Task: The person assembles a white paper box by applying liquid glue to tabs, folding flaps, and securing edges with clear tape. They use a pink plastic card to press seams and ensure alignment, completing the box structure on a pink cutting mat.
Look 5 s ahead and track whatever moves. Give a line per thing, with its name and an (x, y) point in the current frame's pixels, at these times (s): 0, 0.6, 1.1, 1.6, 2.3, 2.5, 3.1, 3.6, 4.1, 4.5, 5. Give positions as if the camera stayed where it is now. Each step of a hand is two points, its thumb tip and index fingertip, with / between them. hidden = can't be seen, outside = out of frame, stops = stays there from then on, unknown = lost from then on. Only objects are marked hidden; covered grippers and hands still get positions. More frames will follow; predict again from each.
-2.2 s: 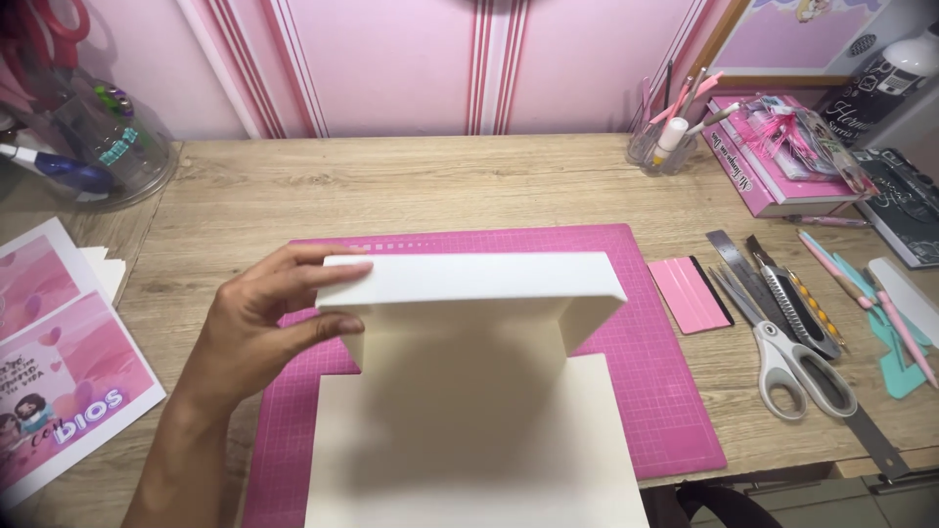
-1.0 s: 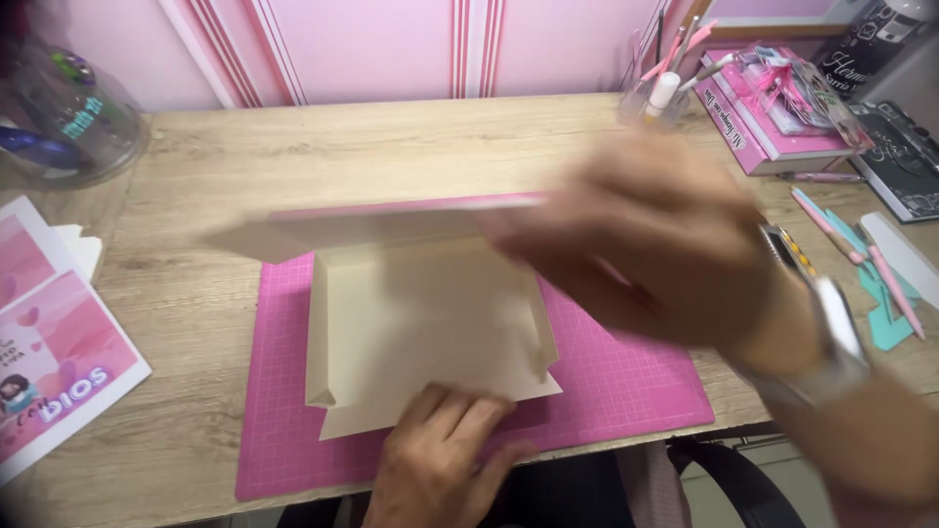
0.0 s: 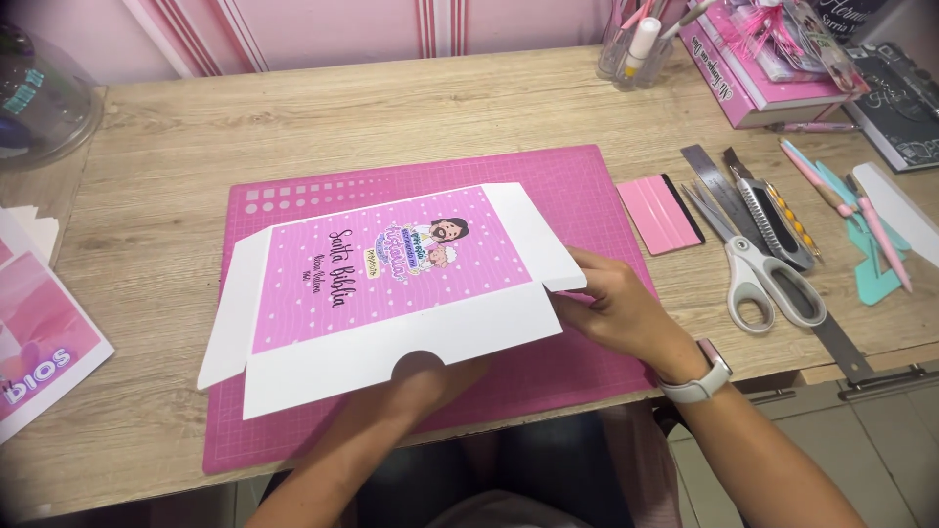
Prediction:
white paper box with pink printed lid: (393, 293) (387, 296) (367, 218) (367, 216) (372, 225) (366, 210) (363, 231) (365, 238) (372, 234) (385, 221) (401, 206)
left hand: (517, 324)/(509, 312) (516, 325)/(512, 319) (513, 331)/(508, 331) (508, 331)/(512, 330) (507, 334)/(513, 330) (509, 330)/(511, 332) (509, 329)/(508, 332) (508, 327)/(507, 335) (518, 333)/(500, 338) (518, 328)/(509, 329) (503, 315)/(498, 311)
right hand: (542, 298)/(524, 289) (542, 298)/(522, 284) (485, 134)/(539, 94) (447, 140)/(451, 114) (458, 164)/(446, 120) (431, 139)/(435, 133) (360, 225)/(330, 203) (369, 230)/(338, 176) (532, 358)/(525, 314) (526, 344)/(528, 306) (498, 331)/(509, 279)

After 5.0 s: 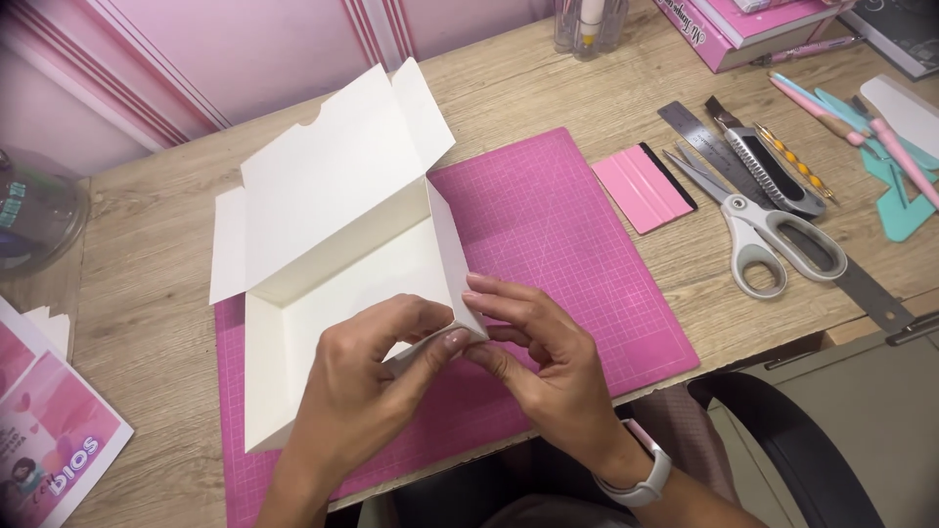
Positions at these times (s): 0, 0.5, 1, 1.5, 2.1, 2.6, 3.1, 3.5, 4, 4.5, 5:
white paper box with pink printed lid: (340, 249) (335, 255) (334, 260) (331, 266) (321, 271) (326, 266) (324, 265) (322, 266) (321, 268) (280, 302) (286, 296)
left hand: (466, 339)/(463, 334) (458, 340)/(448, 340) (469, 374)/(465, 370) (471, 361)/(462, 362) (467, 358)/(459, 368) (474, 372)/(461, 371) (458, 360)/(467, 369) (463, 356)/(459, 377) (472, 353)/(468, 364) (280, 437)/(263, 415) (247, 449)/(253, 422)
right hand: (469, 353)/(468, 299) (465, 359)/(461, 316) (518, 352)/(461, 329) (517, 355)/(461, 344) (524, 357)/(462, 348) (526, 360)/(460, 348) (526, 360)/(463, 347) (526, 359)/(467, 348) (519, 357)/(472, 344) (441, 373)/(406, 345) (335, 428)/(309, 419)

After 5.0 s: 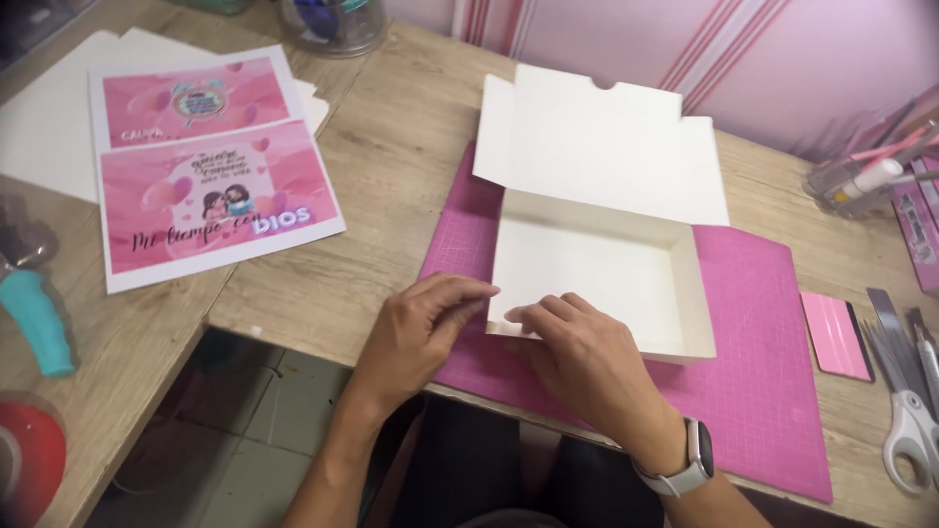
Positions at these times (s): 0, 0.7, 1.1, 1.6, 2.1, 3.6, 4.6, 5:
white paper box with pink printed lid: (599, 217) (577, 218) (578, 216) (581, 215) (581, 216) (572, 220) stops
right hand: (526, 341)/(512, 319) (505, 333)/(496, 326) (506, 332)/(497, 325) (513, 336)/(504, 327) (507, 336)/(504, 332) (512, 332)/(498, 323) (501, 325)/(501, 323) (503, 325)/(503, 322)

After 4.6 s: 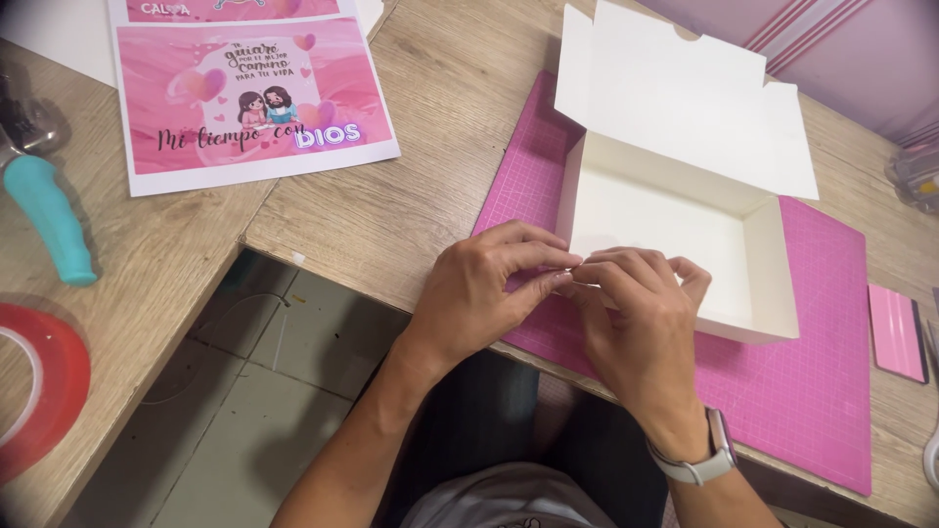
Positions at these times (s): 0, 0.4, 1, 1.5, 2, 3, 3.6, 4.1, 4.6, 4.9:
left hand: (570, 278)/(576, 264) (572, 277)/(577, 263) (578, 276)/(590, 259) stops
right hand: (570, 284)/(573, 282) (572, 285)/(576, 282) (573, 288)/(572, 284) (585, 284)/(569, 281) (592, 280)/(578, 278) stops

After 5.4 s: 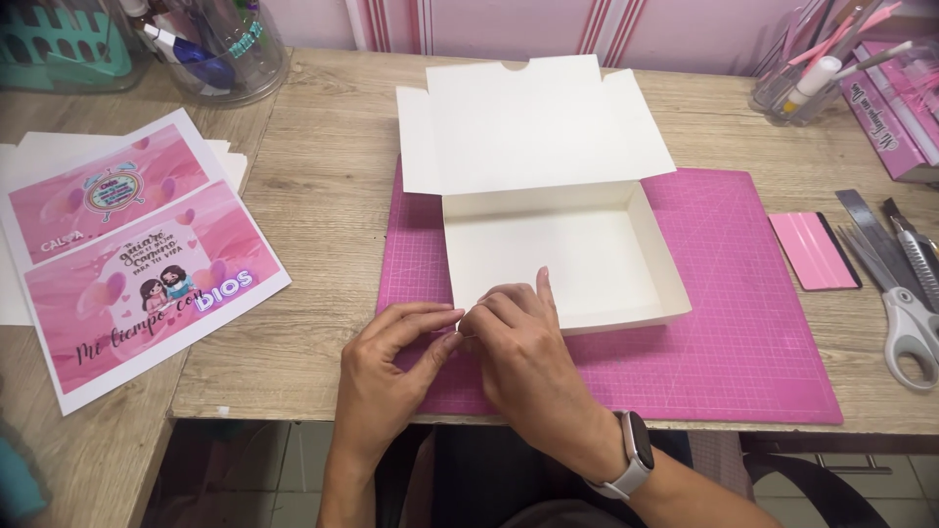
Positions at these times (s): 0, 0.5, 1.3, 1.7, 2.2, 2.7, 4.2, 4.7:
white paper box with pink printed lid: (540, 194) (541, 192) (538, 194) (540, 199) (540, 199) (575, 164) (594, 213) (630, 237)
left hand: (459, 336)/(461, 313) (458, 339)/(460, 314) (457, 338)/(459, 314) (437, 331)/(402, 260) (377, 137)/(384, 153) (464, 126)/(445, 84) (503, 254)/(460, 137) (481, 201)/(485, 130)
right hand: (488, 333)/(471, 340) (491, 331)/(470, 339) (487, 330)/(471, 340) (542, 344)/(549, 274) (670, 140)/(653, 138) (699, 125)/(688, 97) (715, 243)/(741, 145) (790, 210)/(769, 161)

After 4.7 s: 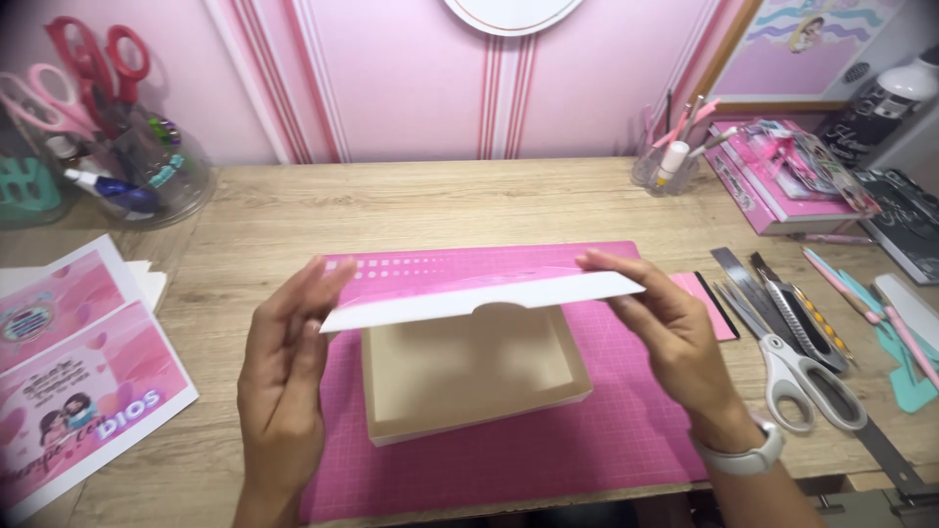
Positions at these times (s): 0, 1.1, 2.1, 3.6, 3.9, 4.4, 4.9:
white paper box with pink printed lid: (472, 337) (466, 340) (448, 308) (442, 314) stops
small white glue bottle with yellow tip: (671, 163) (672, 165) (643, 277) (571, 464) (572, 457) (568, 467) (572, 477)
left hand: (322, 327)/(322, 266) (521, 402)/(527, 388) (581, 336)/(581, 303) (510, 458)/(523, 448) stops
right hand: (612, 296)/(591, 255) (678, 158)/(703, 152) (618, 317)/(652, 262) (563, 473)/(561, 447) (567, 475)/(561, 445) (564, 473)/(558, 446) (567, 483)/(560, 448)

